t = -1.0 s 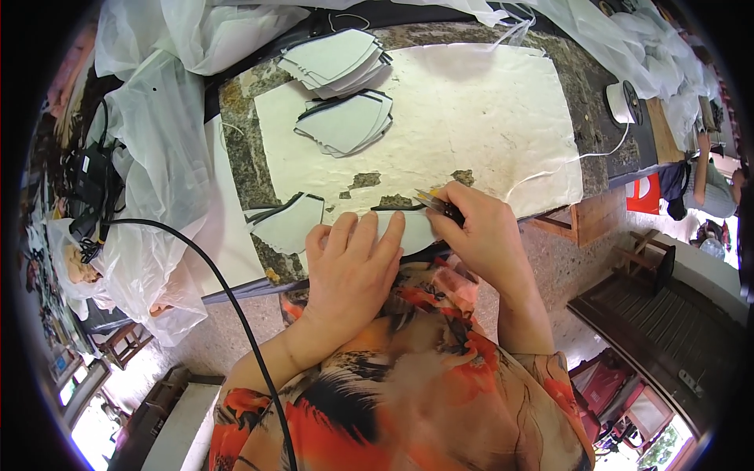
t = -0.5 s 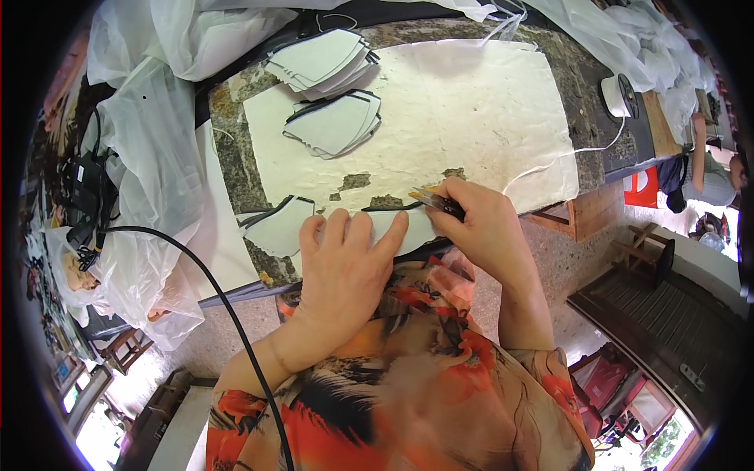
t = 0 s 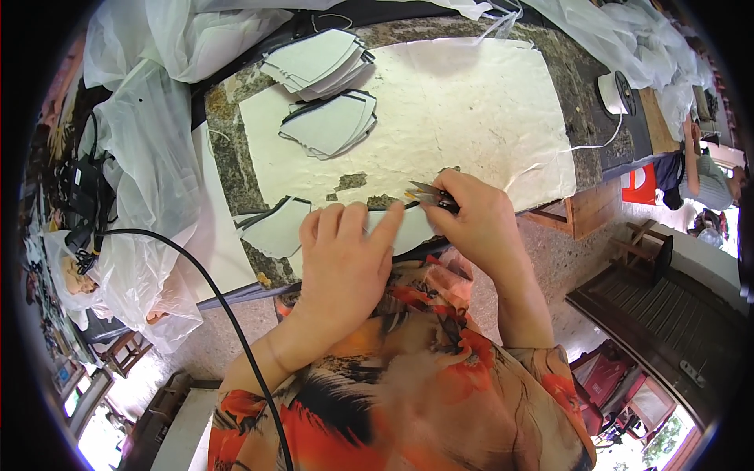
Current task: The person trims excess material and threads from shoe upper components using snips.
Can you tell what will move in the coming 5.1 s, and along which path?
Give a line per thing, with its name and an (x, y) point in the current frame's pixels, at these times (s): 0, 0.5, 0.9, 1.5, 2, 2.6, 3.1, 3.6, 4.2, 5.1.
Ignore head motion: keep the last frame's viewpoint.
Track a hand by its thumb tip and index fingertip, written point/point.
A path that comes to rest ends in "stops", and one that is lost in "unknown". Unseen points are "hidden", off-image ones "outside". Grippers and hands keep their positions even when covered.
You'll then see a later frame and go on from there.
black-handled metal thread snips: (436, 197) (441, 207) hidden hidden hidden (425, 129) (391, 115) (440, 148) (437, 204) (429, 287)
gray shoe upper piece with black edge: (401, 228) (395, 238) (368, 255) (368, 268) (368, 262) (265, 210) stops
gray shoe upper piece with black edge: (326, 124) (326, 124) (326, 124) (326, 124) (326, 124) (326, 124) (334, 128) (376, 191) (393, 214) (397, 227)
thin white tape strip: (536, 165) (539, 180) (534, 166) (529, 159) (526, 154) (538, 137) (525, 104) (548, 127) (549, 158) (527, 194)
left hand: (381, 251)/(398, 210) (383, 253)/(381, 206) (374, 234)/(371, 232) (375, 239)/(383, 229) (384, 233)/(393, 224) (304, 195)/(277, 155) (330, 156)/(306, 116) (332, 206)/(331, 161) (392, 229)/(398, 212) (384, 277)/(395, 252)
right hand: (431, 204)/(442, 194) (424, 223)/(429, 211) (429, 234)/(413, 219) (401, 238)/(400, 209) (401, 234)/(406, 213) (401, 142)/(402, 121) (364, 124)/(372, 107) (422, 167)/(426, 169) (430, 256)/(418, 242) (400, 283)/(403, 277)

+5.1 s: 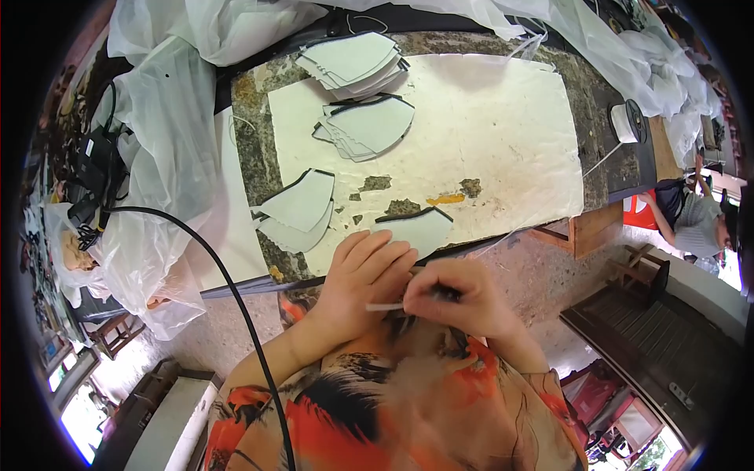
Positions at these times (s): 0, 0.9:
black-handled metal thread snips: (443, 292) (413, 221)
gray shoe upper piece with black edge: (415, 232) (391, 232)
thin white tape strip: (542, 211) (544, 192)
right hand: (416, 286)/(418, 281) (400, 224)/(409, 217)

